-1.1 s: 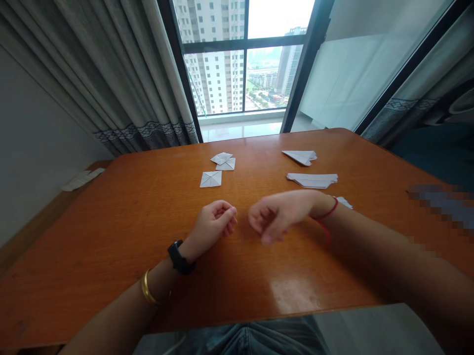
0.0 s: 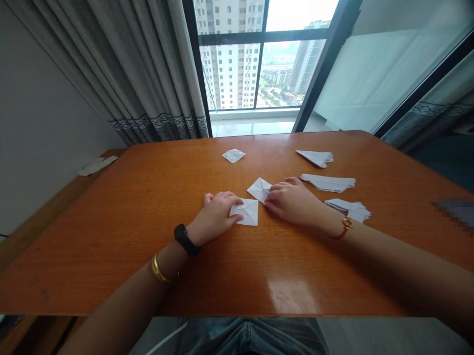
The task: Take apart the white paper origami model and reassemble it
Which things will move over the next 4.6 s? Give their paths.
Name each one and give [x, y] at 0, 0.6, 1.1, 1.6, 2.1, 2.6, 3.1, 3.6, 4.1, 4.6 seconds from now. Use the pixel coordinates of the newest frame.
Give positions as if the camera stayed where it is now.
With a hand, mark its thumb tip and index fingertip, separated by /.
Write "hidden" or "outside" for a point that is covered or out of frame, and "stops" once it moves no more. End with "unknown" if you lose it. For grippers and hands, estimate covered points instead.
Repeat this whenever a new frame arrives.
white folded paper square: [245, 212] [251, 215] [250, 224] [250, 220] [249, 217] [250, 217] [250, 218] hidden hidden hidden
white folded paper square: [261, 190] [273, 181] [252, 204] [250, 215] [249, 216] [250, 216] [250, 216] hidden hidden hidden
white folded paper square: [234, 156] [234, 156] [234, 156] [234, 156] [234, 156] [246, 171] [256, 188] [251, 215] [251, 217] [254, 199]
left hand: [244, 217]/[244, 207] [248, 221]/[245, 196] [244, 203]/[238, 179] [238, 211]/[239, 194] [247, 223]/[250, 211] [248, 223]/[250, 211] [244, 196]/[242, 185] [244, 213]/[231, 220] [245, 215]/[237, 202] [250, 201]/[244, 203]
right hand: [264, 201]/[268, 206] [279, 184]/[287, 174] [262, 202]/[265, 188] [263, 211]/[260, 201] [246, 177]/[245, 174] [245, 172]/[249, 169] [255, 193]/[257, 192] [259, 207]/[257, 198] [253, 222]/[256, 207] [259, 194]/[266, 201]

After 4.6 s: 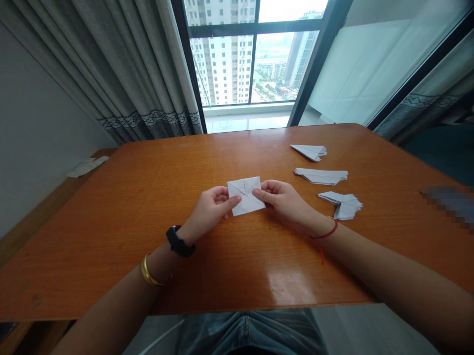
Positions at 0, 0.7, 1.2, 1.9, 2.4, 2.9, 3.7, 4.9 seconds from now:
white folded paper square: [246, 195] [316, 146] [286, 150] [319, 129] [299, 133] [304, 138] [319, 153] [319, 153]
white pointed origami plane stack: [310, 152] [310, 152] [310, 152] [310, 152] [295, 140] [303, 136] stops
left hand: [244, 198]/[237, 200] [242, 199]/[239, 201] [242, 204]/[240, 207] [243, 205]/[241, 208] [243, 206]/[241, 210] [244, 206]/[241, 210] [243, 205]/[241, 206] [249, 236]/[266, 219]
right hand: [252, 190]/[259, 197] [320, 148]/[327, 153] [289, 153]/[293, 154] [320, 136]/[325, 135] [306, 128]/[304, 130] unknown

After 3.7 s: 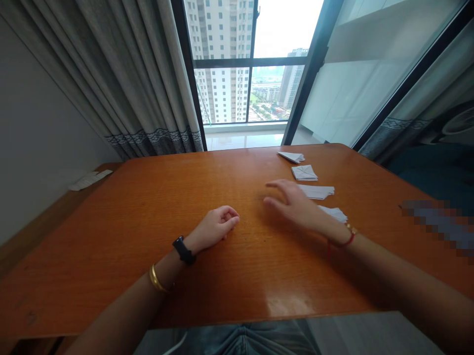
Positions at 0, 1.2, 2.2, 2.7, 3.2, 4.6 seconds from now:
left hand: [240, 219]/[238, 220] [246, 249]/[261, 232] [246, 250]/[260, 231] [246, 249]/[262, 222] [246, 249]/[262, 231] [245, 247]/[264, 237]
right hand: [270, 199]/[268, 187] [242, 263]/[239, 261] stops

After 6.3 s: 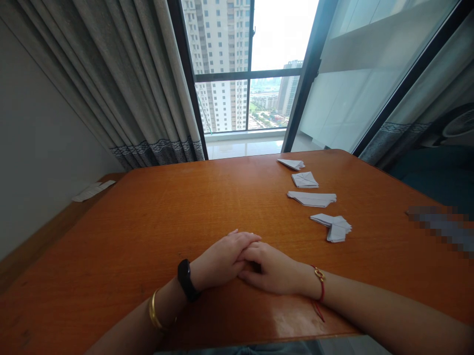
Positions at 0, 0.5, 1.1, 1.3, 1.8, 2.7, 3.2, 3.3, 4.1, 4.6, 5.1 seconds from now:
left hand: [245, 261]/[262, 241] [246, 260]/[262, 241] [246, 260]/[262, 241] [246, 260]/[262, 241] [246, 260]/[262, 241] [246, 261]/[262, 241] [248, 260]/[263, 241] [251, 260]/[263, 238] [241, 245]/[250, 236] [241, 246]/[250, 240] [243, 247]/[251, 245]
right hand: [243, 274]/[240, 274] [244, 274]/[241, 275] [244, 273]/[240, 275] [244, 274]/[240, 275] [244, 273]/[239, 275] [244, 274]/[240, 276] [245, 275]/[238, 274] [245, 278]/[240, 276] [311, 171]/[309, 172] [275, 212]/[269, 206] [271, 220]/[266, 218]

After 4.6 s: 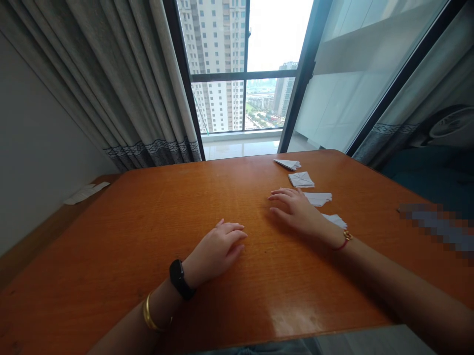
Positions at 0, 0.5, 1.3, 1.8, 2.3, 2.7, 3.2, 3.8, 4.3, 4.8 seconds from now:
white T-shaped origami stack: [335, 221] [335, 221] [335, 221] [335, 221] [335, 221] [335, 221] [335, 221] [267, 236] [236, 230] hidden
white pointed origami plane stack: [290, 164] [290, 164] [290, 164] [283, 163] [284, 165] [292, 179] [279, 188] [248, 211] [192, 194] hidden
white long origami boat stack: [317, 199] [317, 199] [317, 199] [317, 199] [317, 199] [305, 203] [309, 205] [255, 215] [201, 197] hidden
left hand: [239, 246]/[248, 241] [241, 248]/[249, 245] [241, 248]/[249, 245] [242, 249]/[249, 245] [243, 249]/[250, 244] [244, 250]/[250, 243] [245, 251]/[250, 243] [258, 264]/[249, 207] [192, 187]/[191, 187] [156, 179]/[161, 176]
right hand: [272, 212]/[267, 206] [269, 220]/[263, 219] [283, 178]/[283, 170] [284, 170]/[286, 167] [291, 169]/[289, 169] [297, 189]/[293, 179] unknown

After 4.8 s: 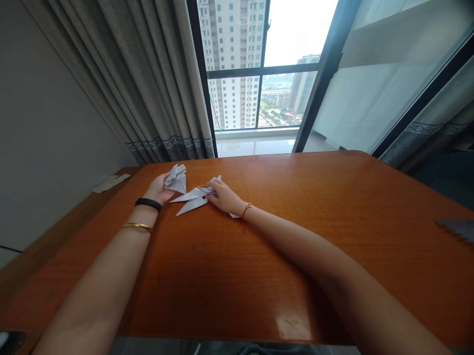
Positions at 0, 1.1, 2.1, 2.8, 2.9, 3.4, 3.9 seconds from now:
left hand: [174, 173]/[178, 170] [190, 205]/[191, 191] [174, 201]/[180, 192] [170, 193]/[180, 186] [167, 191]/[178, 181] [197, 226]/[195, 194] [194, 188]/[183, 173]
right hand: [209, 196]/[206, 188] [204, 202]/[210, 187] [211, 198]/[205, 193] [224, 208]/[218, 204] [222, 201]/[215, 200] [212, 192]/[207, 188] [278, 233]/[268, 223]

